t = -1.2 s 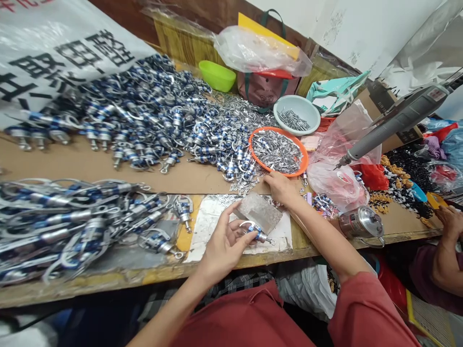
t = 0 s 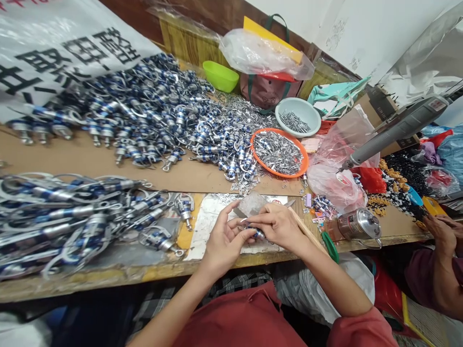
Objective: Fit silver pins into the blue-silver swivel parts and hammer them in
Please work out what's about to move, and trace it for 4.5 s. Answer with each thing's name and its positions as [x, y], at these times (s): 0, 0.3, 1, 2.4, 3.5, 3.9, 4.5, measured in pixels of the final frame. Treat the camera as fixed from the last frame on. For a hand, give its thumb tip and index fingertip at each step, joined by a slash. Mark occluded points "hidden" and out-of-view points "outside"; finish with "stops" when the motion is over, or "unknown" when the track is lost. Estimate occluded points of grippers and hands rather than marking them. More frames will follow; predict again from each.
wooden-handled hammer: [313, 237] [308, 232] [302, 242] [316, 242] stops
left hand: [257, 227]/[240, 201] [257, 227]/[240, 202] [258, 226]/[238, 201] [257, 237]/[260, 222] [263, 243]/[260, 225] [259, 229]/[249, 207] [258, 228]/[248, 205]
right hand: [252, 221]/[244, 222] [297, 219]/[298, 208] [299, 245]/[281, 226] [264, 235]/[254, 241] [272, 247]/[263, 241] [266, 184]/[258, 183] [273, 190]/[265, 190]

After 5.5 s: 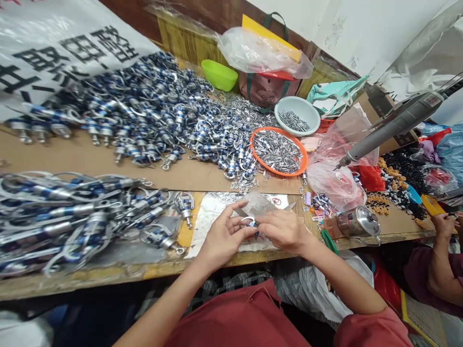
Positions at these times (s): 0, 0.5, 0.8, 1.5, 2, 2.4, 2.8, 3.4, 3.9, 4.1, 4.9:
wooden-handled hammer: [313, 237] [313, 237] [309, 232] [302, 239] [308, 239] [313, 239] [317, 239] stops
blue-silver swivel part: [252, 226] [254, 226] [259, 229] [258, 228] [259, 228] [259, 227] [260, 227] [264, 231] [263, 234] [264, 235] [255, 228]
left hand: [259, 227]/[248, 203] [258, 227]/[248, 203] [259, 227]/[247, 203] [259, 226]/[245, 201] [256, 227]/[254, 226] [257, 227]/[258, 228] [257, 229]/[254, 214] [259, 233]/[262, 231] [259, 235]/[263, 238] [258, 234]/[264, 239] [260, 234]/[249, 211]
right hand: [263, 229]/[256, 233] [262, 238]/[260, 239] [296, 222]/[296, 212] [291, 235]/[274, 219] [289, 197]/[285, 193] [261, 184]/[254, 181] [270, 197]/[268, 200] [268, 235]/[267, 225] [276, 246]/[264, 243] [275, 247]/[264, 244] [267, 201]/[260, 201]

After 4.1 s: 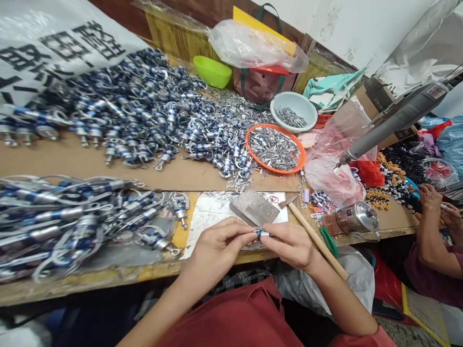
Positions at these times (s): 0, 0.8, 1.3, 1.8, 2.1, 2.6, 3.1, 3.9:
wooden-handled hammer: [313, 237] [313, 237] [313, 237] [313, 237] [313, 237] [313, 237] [313, 237] [309, 225]
blue-silver swivel part: [260, 234] [251, 227] stops
left hand: [253, 233]/[260, 238] [255, 233]/[245, 210] [257, 230]/[238, 217] stops
right hand: [272, 246]/[261, 243] [263, 199]/[257, 200] [266, 182]/[257, 176] [259, 218]/[256, 224] [250, 218]/[246, 219] [272, 221]/[269, 226] [255, 219]/[249, 218] [299, 223]/[296, 210]

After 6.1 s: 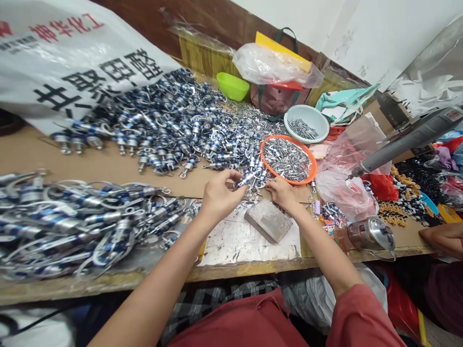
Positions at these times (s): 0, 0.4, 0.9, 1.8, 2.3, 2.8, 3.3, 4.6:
blue-silver swivel part: [245, 180] [266, 232] [267, 231] [271, 237] [269, 242] [265, 238] stops
left hand: [247, 188]/[244, 182] [263, 234]/[267, 233] [262, 233]/[263, 222] [266, 234]/[267, 233] [267, 237]/[266, 229] [266, 236]/[254, 211] stops
right hand: [267, 188]/[264, 188] [275, 189]/[268, 187] [280, 190]/[274, 191] [280, 247]/[269, 245] [273, 248]/[270, 244] [265, 194]/[261, 194] [272, 194]/[266, 195] [277, 197]/[274, 198]

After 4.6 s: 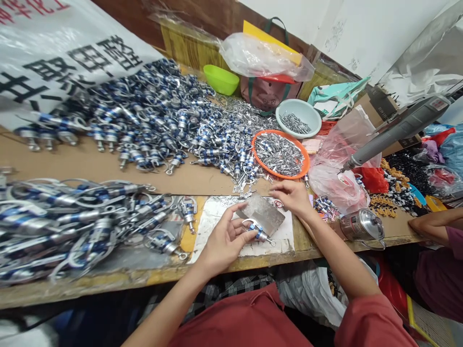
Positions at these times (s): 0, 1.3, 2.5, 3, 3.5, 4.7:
wooden-handled hammer: [313, 237] [304, 232] hidden [316, 240] stops
blue-silver swivel part: [258, 231] [257, 232] [258, 233] [255, 231] [263, 241] [259, 232]
left hand: [257, 229]/[248, 206] [258, 230]/[247, 205] [254, 231]/[255, 231] [260, 237]/[258, 215] [259, 240]/[261, 239] [262, 230]/[250, 209]
right hand: [269, 192]/[266, 193] [297, 236]/[287, 216] [280, 193]/[273, 193] [265, 229]/[259, 231] [275, 250]/[262, 248] [272, 184]/[267, 185]

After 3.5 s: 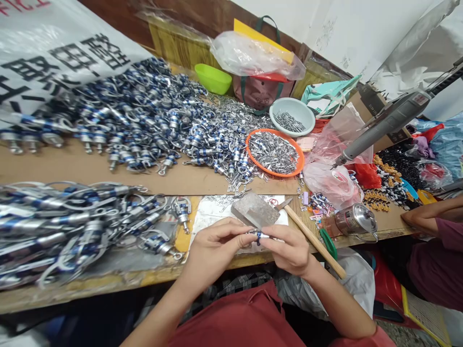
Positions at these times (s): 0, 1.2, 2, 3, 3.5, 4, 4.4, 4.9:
wooden-handled hammer: [312, 236] [312, 236] [312, 236] [306, 229] [295, 243] [296, 243] [309, 229] hidden
blue-silver swivel part: [258, 237] [255, 229] [255, 231] [255, 229] [255, 231] [254, 230] [256, 229] [256, 226]
left hand: [254, 236]/[256, 235] [257, 227]/[245, 207] [256, 228]/[245, 206] [256, 229]/[248, 221] [256, 229]/[245, 216] [256, 228]/[243, 214] [256, 228]/[249, 220] [254, 228]/[255, 227]
right hand: [270, 246]/[257, 244] [268, 182]/[263, 184] [250, 222]/[246, 224] [299, 228]/[297, 219] [295, 250]/[283, 230] [298, 248]/[279, 228] [302, 231]/[300, 214] [263, 182]/[259, 185]

